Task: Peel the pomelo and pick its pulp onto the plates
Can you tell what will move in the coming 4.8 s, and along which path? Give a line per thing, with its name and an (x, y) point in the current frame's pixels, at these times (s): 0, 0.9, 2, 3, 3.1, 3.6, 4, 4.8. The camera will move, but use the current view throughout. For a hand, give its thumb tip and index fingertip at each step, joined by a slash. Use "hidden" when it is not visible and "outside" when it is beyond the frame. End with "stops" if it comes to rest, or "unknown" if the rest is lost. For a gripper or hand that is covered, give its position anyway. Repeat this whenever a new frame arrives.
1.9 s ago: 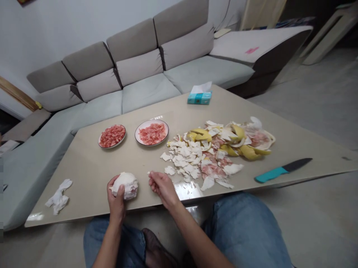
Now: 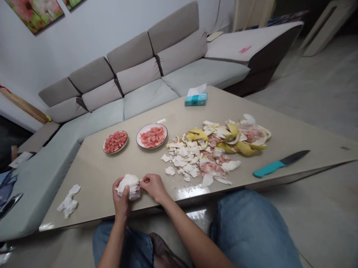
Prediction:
peeled pomelo with white pith: (130, 187) (128, 188) (131, 185) (134, 184) (134, 183) (135, 179) (136, 180) (139, 183)
left hand: (127, 185)/(122, 179) (125, 187)/(120, 180) (129, 183)/(127, 176) (134, 178)/(131, 174) (133, 176)/(131, 172) (135, 170)/(135, 168) (138, 172)/(137, 169) (142, 177)/(139, 171)
right hand: (142, 183)/(140, 184) (144, 182)/(142, 188) (140, 189)/(138, 185) (146, 185)/(143, 183) (145, 183)/(143, 182) (146, 181)/(143, 178) (147, 179)/(146, 181) (150, 176)/(149, 179)

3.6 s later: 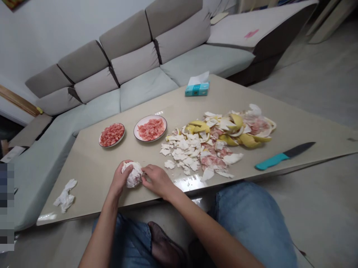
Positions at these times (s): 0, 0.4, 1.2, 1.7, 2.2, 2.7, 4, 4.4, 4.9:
peeled pomelo with white pith: (133, 174) (134, 175) (137, 178) (137, 179) (139, 179) (137, 180) (140, 181) stops
left hand: (133, 165)/(133, 163) (136, 167)/(134, 164) (140, 172)/(137, 166) (139, 174)/(136, 167) (139, 175)/(136, 168) (136, 177)/(133, 169) (145, 185)/(139, 170) stops
right hand: (144, 176)/(142, 173) (146, 173)/(144, 176) (148, 171)/(147, 173) (145, 172)/(145, 172) (153, 172)/(152, 180) (175, 153)/(174, 159) (150, 180)/(147, 177) (152, 174)/(150, 176) (151, 174)/(149, 177)

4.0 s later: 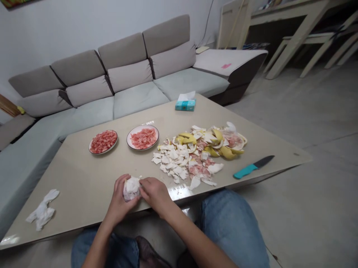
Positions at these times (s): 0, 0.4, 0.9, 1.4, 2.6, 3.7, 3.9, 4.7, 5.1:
left hand: (136, 194)/(131, 177) (137, 194)/(132, 179) (136, 195)/(131, 180) (133, 196)/(123, 184) (132, 195)/(127, 176) (137, 195)/(129, 175) (136, 196)/(129, 175) stops
right hand: (142, 188)/(139, 185) (144, 182)/(142, 184) (143, 182)/(141, 185) (155, 169)/(153, 172) (133, 190)/(132, 190) (144, 178)/(142, 178) (135, 189)/(134, 188) (136, 185)/(137, 187) (141, 170)/(142, 172)

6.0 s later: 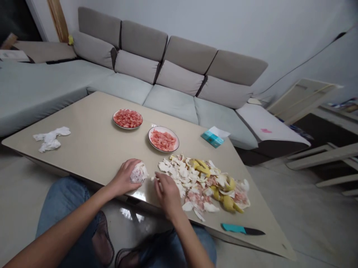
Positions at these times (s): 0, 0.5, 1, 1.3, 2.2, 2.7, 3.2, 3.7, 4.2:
left hand: (139, 183)/(141, 162) (139, 180)/(144, 163) (140, 180)/(144, 162) (138, 181)/(143, 162) (135, 181)/(141, 163) (142, 177)/(141, 159) stops
right hand: (160, 180)/(157, 172) (149, 176)/(147, 177) (150, 175)/(148, 177) (157, 171)/(152, 171) (196, 171)/(191, 161) (177, 179)/(170, 169) (144, 174)/(144, 175) (148, 174)/(145, 171) (145, 172)/(145, 174)

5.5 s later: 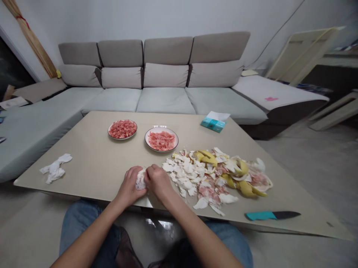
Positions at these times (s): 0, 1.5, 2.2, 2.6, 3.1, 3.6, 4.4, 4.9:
left hand: (144, 188)/(143, 170) (145, 185)/(144, 169) (144, 185)/(144, 168) (144, 186)/(143, 168) (144, 187)/(142, 168) (145, 178)/(142, 167) (143, 176)/(138, 167) (141, 177)/(136, 167)
right hand: (151, 171)/(150, 173) (149, 181)/(147, 181) (148, 179)/(147, 178) (148, 179)/(146, 176) (177, 162)/(170, 159) (154, 182)/(152, 188) (147, 183)/(144, 185) (146, 183)/(144, 184)

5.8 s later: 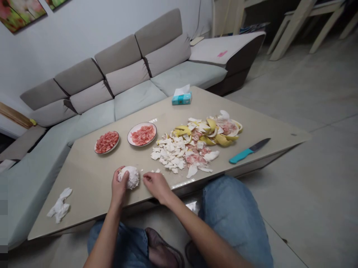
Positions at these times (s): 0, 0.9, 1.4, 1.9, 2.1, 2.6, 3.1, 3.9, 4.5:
peeled pomelo with white pith: (130, 177) (130, 175) (126, 175) (127, 179) (128, 182) (128, 183) (125, 184) stops
left hand: (128, 171)/(125, 167) (127, 168)/(125, 166) (122, 165)/(124, 166) (117, 172)/(121, 169) (116, 176)/(120, 172) (121, 176)/(125, 170) (119, 178)/(123, 174) (117, 178)/(120, 173) (123, 179)/(122, 173)
right hand: (145, 177)/(143, 178) (136, 183)/(136, 185) (135, 181)/(134, 183) (137, 183)/(135, 184) (139, 182)/(137, 184) (137, 182)/(136, 183) (145, 173)/(142, 176) (130, 185)/(129, 183) (129, 182)/(129, 182)

